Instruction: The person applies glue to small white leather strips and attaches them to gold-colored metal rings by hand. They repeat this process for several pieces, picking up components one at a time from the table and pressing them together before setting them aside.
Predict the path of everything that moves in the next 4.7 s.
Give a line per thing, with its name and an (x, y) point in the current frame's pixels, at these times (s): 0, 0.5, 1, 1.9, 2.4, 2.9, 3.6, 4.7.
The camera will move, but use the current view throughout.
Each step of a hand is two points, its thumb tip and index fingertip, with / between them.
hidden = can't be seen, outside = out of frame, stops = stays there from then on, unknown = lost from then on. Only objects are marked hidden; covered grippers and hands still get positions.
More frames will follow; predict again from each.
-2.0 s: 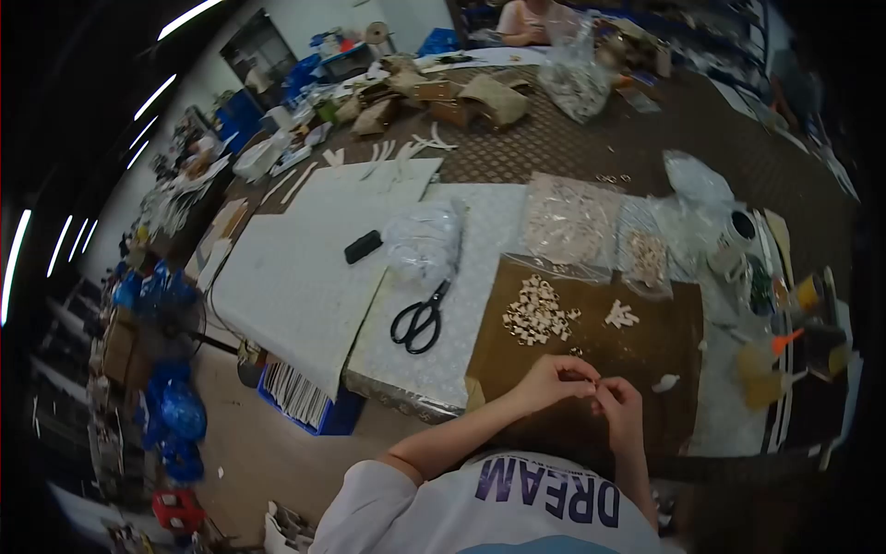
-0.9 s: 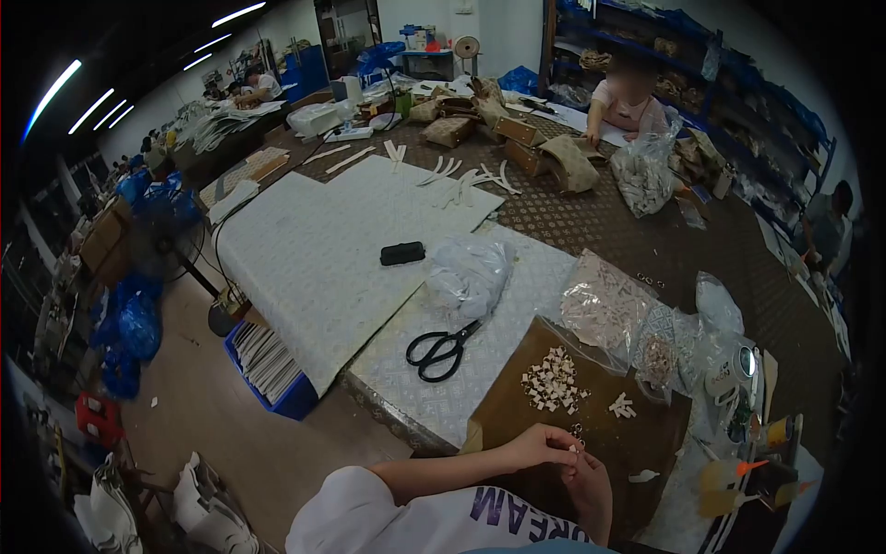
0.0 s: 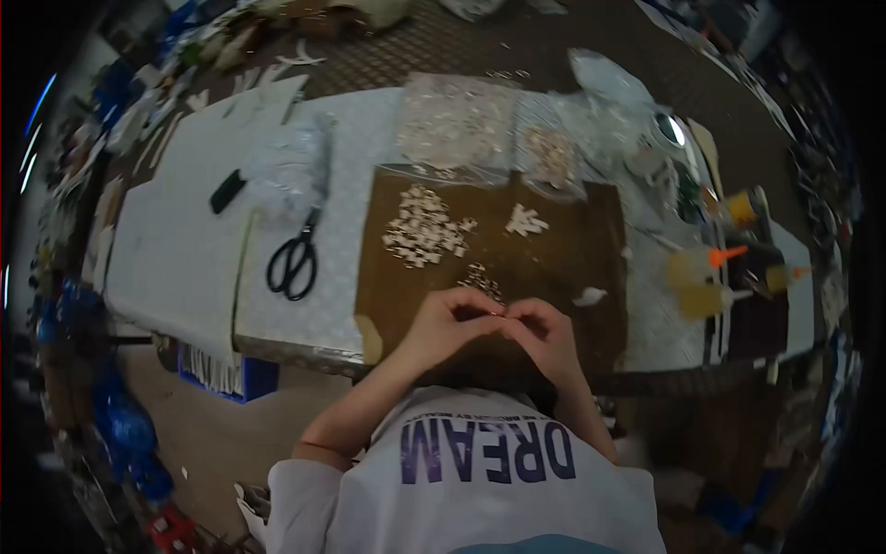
small white glue bottle: (590, 296) (590, 296) (586, 299) (531, 341) (534, 340) (577, 312) (527, 343) (522, 340)
gold ring with white leather loop: (503, 313) (511, 332) (503, 324) (496, 323) (496, 323) (494, 322) (490, 319) (485, 319)
left hand: (496, 322)/(499, 313) (504, 336)/(508, 323) (491, 323)/(495, 313) (487, 326)/(490, 316) (485, 324)/(490, 314) (483, 320)/(487, 312) (480, 321)/(481, 310) (472, 318)/(477, 309)
right hand: (508, 323)/(512, 318) (519, 337)/(523, 334) (573, 308)/(595, 287) (526, 352)/(534, 327) (528, 349)/(534, 325) (575, 320)/(578, 301) (525, 351)/(532, 324) (518, 347)/(525, 322)

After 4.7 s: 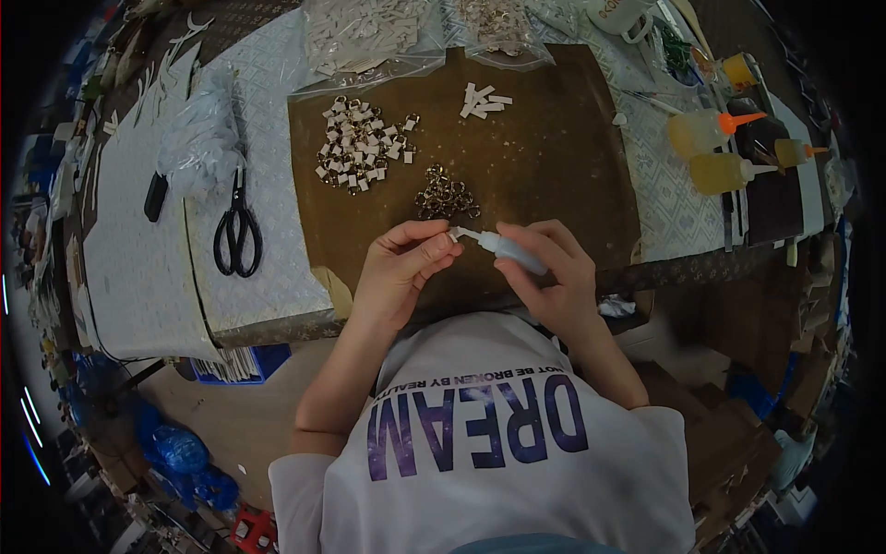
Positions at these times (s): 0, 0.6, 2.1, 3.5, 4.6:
small white glue bottle: (508, 251) (578, 194) (498, 250) (553, 214) (584, 184)
gold ring with white leather loop: (454, 234) (451, 229) (429, 237) (452, 243) (451, 247)
left hand: (437, 237)/(441, 223) (436, 234)/(438, 220) (416, 246)/(417, 230) (439, 247)/(439, 234) (443, 247)/(417, 243)
right hand: (505, 263)/(506, 229) (578, 206)/(580, 183) (489, 268)/(500, 235) (566, 217)/(544, 196) (570, 192)/(581, 169)

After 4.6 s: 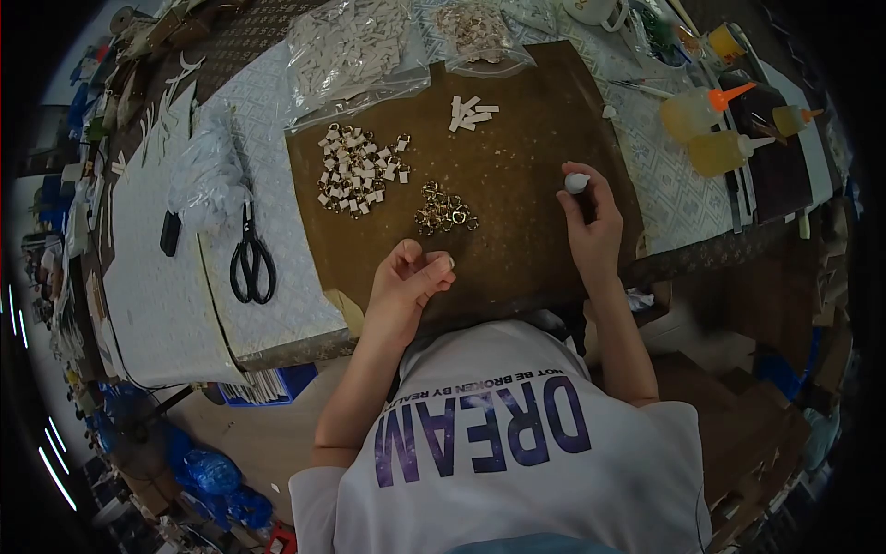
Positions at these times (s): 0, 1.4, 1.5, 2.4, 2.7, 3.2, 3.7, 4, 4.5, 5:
gold ring with white leather loop: (450, 262) hidden hidden hidden hidden hidden (454, 264) (456, 275) (416, 276) (422, 272)
left hand: (441, 262)/(417, 261) (400, 266)/(374, 279) (394, 264)/(369, 277) (399, 274)/(374, 289) (394, 268)/(374, 292) (388, 261)/(376, 292) (446, 272)/(438, 262) (445, 289)/(448, 274) (409, 291)/(408, 281) (414, 285)/(413, 274)
right hand: (563, 194)/(572, 169) (445, 111)/(457, 109) (444, 110)/(456, 110) (518, 194)/(507, 187) (511, 202)/(496, 196) (494, 238)/(478, 235) (472, 278)/(470, 267) (461, 297)/(461, 285) (420, 286)/(431, 283) (424, 289)/(433, 283)

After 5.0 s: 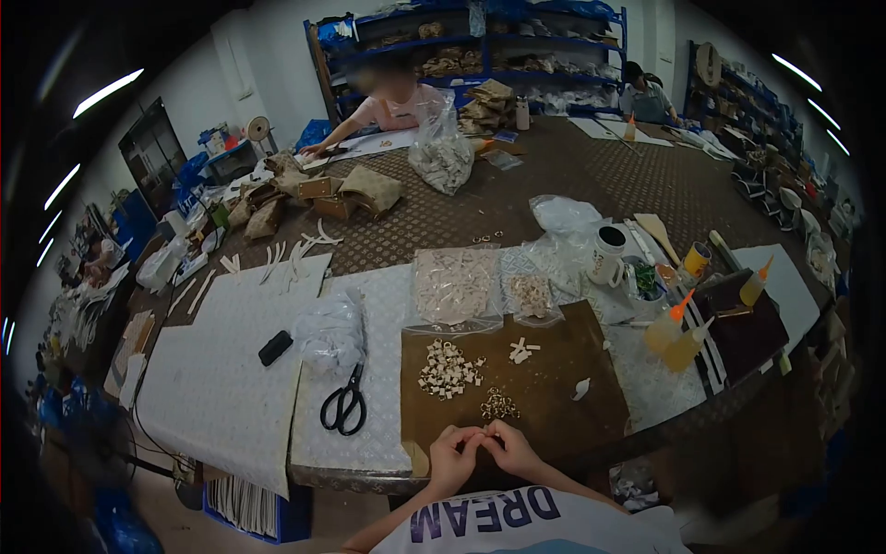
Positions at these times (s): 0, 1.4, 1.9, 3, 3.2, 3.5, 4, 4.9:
gold ring with white leather loop: (483, 432) (443, 400) stops
white leather strip: hidden (549, 402) (537, 414) (508, 430) (506, 432) (500, 433) (503, 440) (511, 435)
left hand: (479, 435)/(479, 430) (438, 394)/(442, 386) (497, 395)/(495, 392) (490, 433)/(497, 425) (490, 434)/(498, 425) (486, 433)/(495, 426) (495, 440)/(502, 432) (503, 437)/(504, 428)
right hand: (483, 441)/(490, 439) (547, 414)/(538, 406) (543, 417)/(537, 413) (521, 426)/(514, 420) (518, 429)/(512, 423) (513, 431)/(507, 428) (511, 437)/(510, 434) (564, 409)/(573, 400)

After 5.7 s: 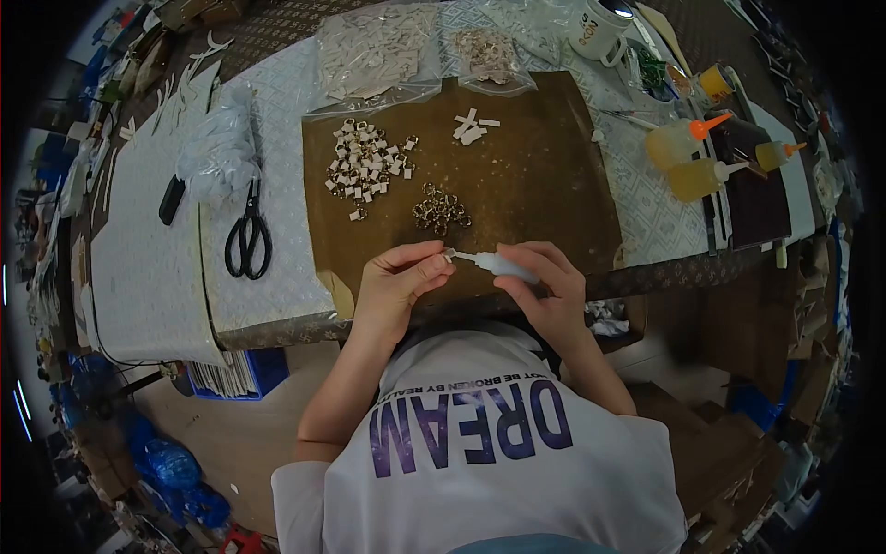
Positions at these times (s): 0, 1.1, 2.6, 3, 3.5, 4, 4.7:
small white glue bottle: (504, 267) (517, 247) (571, 193) stops
white leather strip: (447, 258) (444, 260) (426, 256) (415, 246) (408, 246) (424, 259) (449, 280)
left hand: (434, 259)/(436, 243) (425, 265)/(432, 251) (428, 254)/(402, 258) (417, 252)/(396, 266) (406, 254)/(383, 271) (408, 250)/(385, 271) (431, 286)/(434, 277)
right hand: (500, 281)/(504, 250) (523, 254)/(511, 232) (566, 206)/(593, 191) (471, 140)/(472, 130) (470, 148)/(478, 142) (473, 145)/(478, 145) (444, 291)/(449, 284)

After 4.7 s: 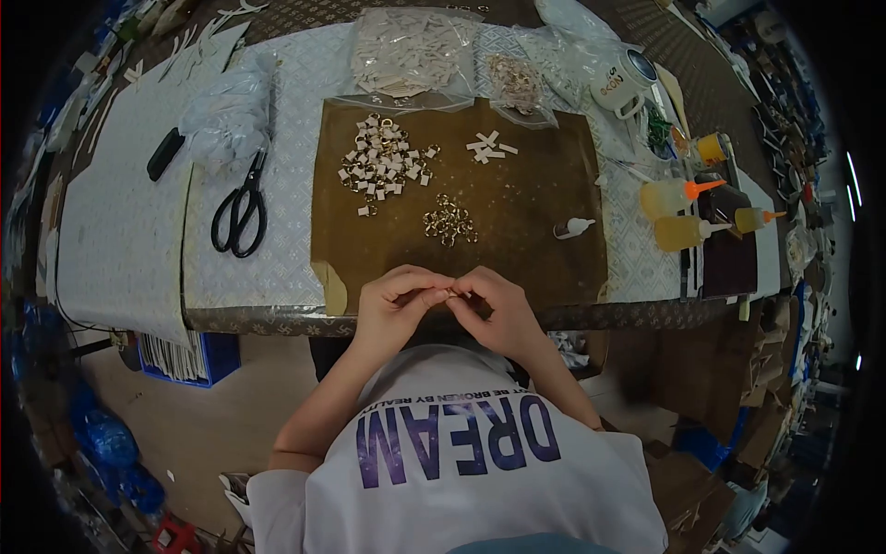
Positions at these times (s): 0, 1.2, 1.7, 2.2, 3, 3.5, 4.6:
small white glue bottle: (573, 227) (573, 227) (573, 227) (573, 227) (573, 227) (574, 230) (506, 294)
white leather strip: (453, 291) hidden (395, 219) stops
white leather strip: hidden (487, 255) (464, 264) (456, 281) (472, 290) (476, 270) (463, 277)
gold metal ring: hidden (449, 213) (457, 266) (451, 281) (464, 273) (472, 268) (460, 272)
left hand: (442, 293)/(447, 285) (447, 224)/(447, 215) (445, 264)/(457, 255) (445, 283)/(457, 268) (463, 299)/(467, 282) (465, 268)/(467, 258) (452, 280)/(454, 267)
right hand: (454, 301)/(460, 294) (498, 264)/(491, 258) (478, 265)/(471, 256) (473, 279)/(467, 273) (479, 298)/(483, 292) (560, 232)/(574, 213) (497, 307)/(505, 277)

